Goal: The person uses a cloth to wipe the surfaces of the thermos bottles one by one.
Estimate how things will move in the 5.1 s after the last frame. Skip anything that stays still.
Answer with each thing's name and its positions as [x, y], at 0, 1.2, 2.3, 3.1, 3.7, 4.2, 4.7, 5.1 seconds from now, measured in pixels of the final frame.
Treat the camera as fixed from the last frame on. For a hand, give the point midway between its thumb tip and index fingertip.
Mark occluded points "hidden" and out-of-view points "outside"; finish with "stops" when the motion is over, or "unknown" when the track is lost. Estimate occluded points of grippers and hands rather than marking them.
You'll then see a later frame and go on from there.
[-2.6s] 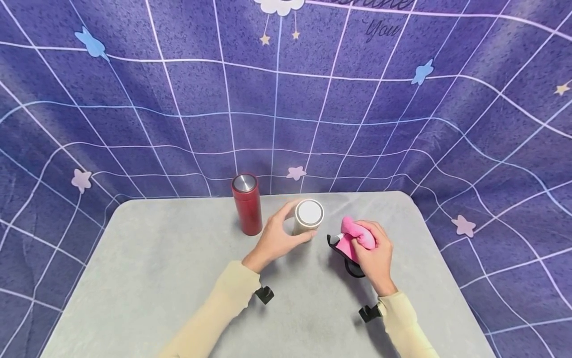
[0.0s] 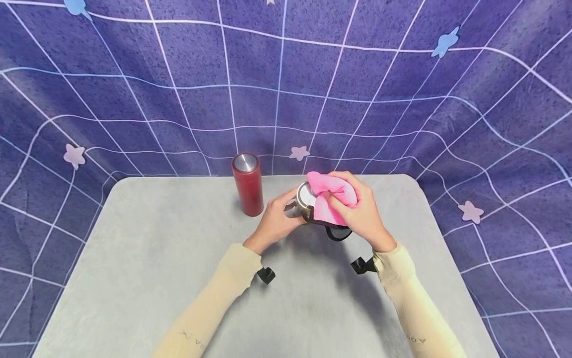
gold thermos bottle: [304, 203] [301, 186] [293, 209] [299, 208] [302, 206] [309, 203] [298, 199] [290, 197]
pink cloth with black trim: [331, 199] [327, 197] [320, 199] [324, 202] [332, 198] [343, 199] [342, 212] [342, 215]
left hand: [300, 201] [292, 196] [295, 202] [302, 204] [303, 205] [304, 205] [294, 202] [280, 204]
right hand: [319, 186] [304, 204] [296, 203] [303, 195] [314, 184] [335, 180] [342, 194] [345, 198]

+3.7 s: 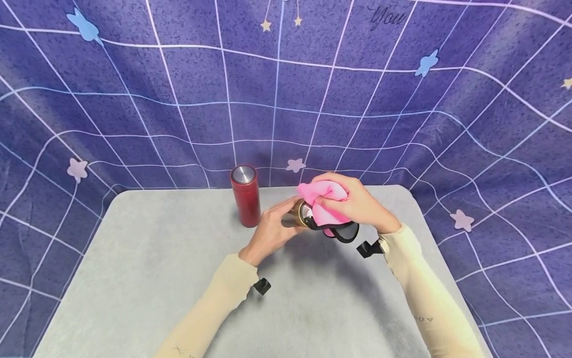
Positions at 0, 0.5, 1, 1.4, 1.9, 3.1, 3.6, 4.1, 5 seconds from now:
gold thermos bottle: [299, 215] [305, 212] [295, 208] [286, 205] [287, 211] [284, 218] [286, 218] [287, 219] [291, 227]
pink cloth with black trim: [326, 206] [337, 207] [337, 220] [337, 223] [332, 222] [326, 225] hidden hidden [327, 228]
left hand: [299, 213] [300, 213] [290, 210] [276, 213] [278, 218] [275, 223] [276, 221] [278, 222] [286, 229]
right hand: [309, 193] [329, 189] [337, 203] [340, 207] [328, 205] [324, 204] unknown

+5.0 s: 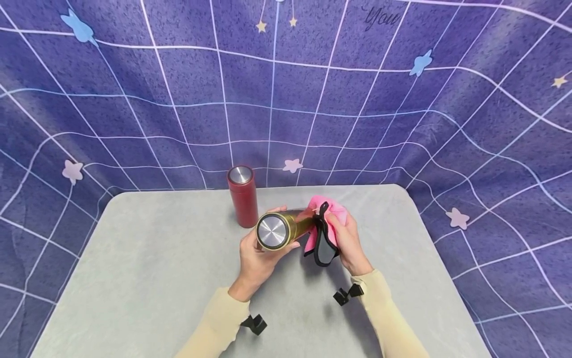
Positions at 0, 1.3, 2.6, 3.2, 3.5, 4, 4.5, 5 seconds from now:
gold thermos bottle: [288, 227] [299, 212] [328, 200] stops
pink cloth with black trim: [324, 228] [351, 236] [365, 243] [357, 246] [343, 254] [325, 248] [302, 239] [287, 221]
left hand: [283, 229] [296, 215] [326, 193] [323, 193] [307, 206] [254, 232] [226, 222] [218, 195]
right hand: [320, 210] [361, 231] [372, 232] [360, 236] [346, 242] [326, 236] [299, 225] [285, 207]

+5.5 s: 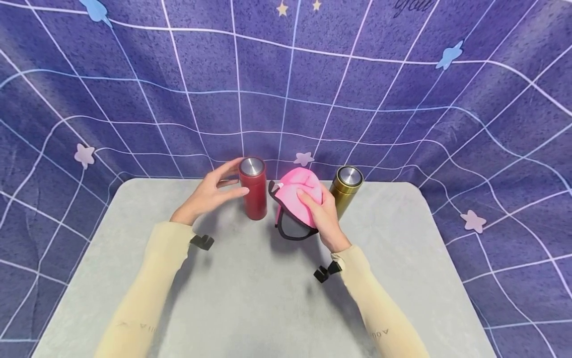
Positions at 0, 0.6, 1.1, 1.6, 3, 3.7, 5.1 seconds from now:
pink cloth with black trim: [297, 201] [297, 200] [295, 200] [295, 203] [274, 207] [279, 211] [281, 220]
left hand: [239, 174] [245, 171] [242, 173] [241, 176] [241, 184] [241, 186] [222, 181]
right hand: [294, 186] [295, 185] [293, 186] [293, 188] [266, 190] [270, 196] [274, 205]

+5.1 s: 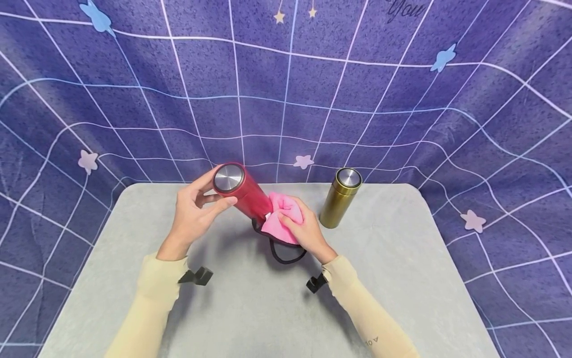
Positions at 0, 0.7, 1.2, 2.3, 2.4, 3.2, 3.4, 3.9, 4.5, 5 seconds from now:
red thermos bottle: [247, 194] [253, 199] [257, 201] [258, 209] [258, 210] [260, 211] [260, 210] [258, 197] [257, 200] [257, 210]
pink cloth with black trim: [282, 222] [280, 224] [278, 221] [278, 219] [278, 219] [271, 221] [272, 222] [272, 222] [269, 229] [269, 241]
left hand: [223, 183] [235, 188] [244, 187] [248, 190] [249, 190] [250, 190] [250, 190] [251, 190] [250, 189] [247, 185]
right hand: [274, 207] [273, 209] [271, 205] [271, 204] [272, 204] [262, 219] [256, 222] [249, 231] [247, 245] [248, 256]

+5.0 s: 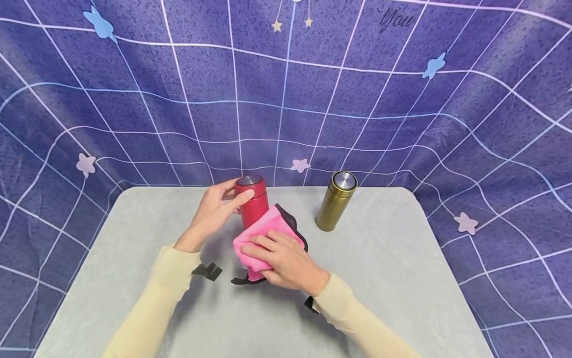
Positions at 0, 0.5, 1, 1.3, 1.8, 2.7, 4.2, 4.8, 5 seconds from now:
red thermos bottle: [255, 212] [253, 213] [250, 213] [248, 213] [251, 214] [252, 221] [259, 237] stops
pink cloth with black trim: [266, 243] [265, 252] [265, 262] [265, 268] [261, 274] [286, 230] [277, 206] [278, 209] [279, 210]
left hand: [245, 188] [242, 185] [237, 182] [236, 180] [238, 184] [239, 202] [249, 223] stops
right hand: [245, 258] [244, 269] [242, 282] [242, 287] [248, 279] [278, 214] [249, 202] [252, 203] [253, 204]

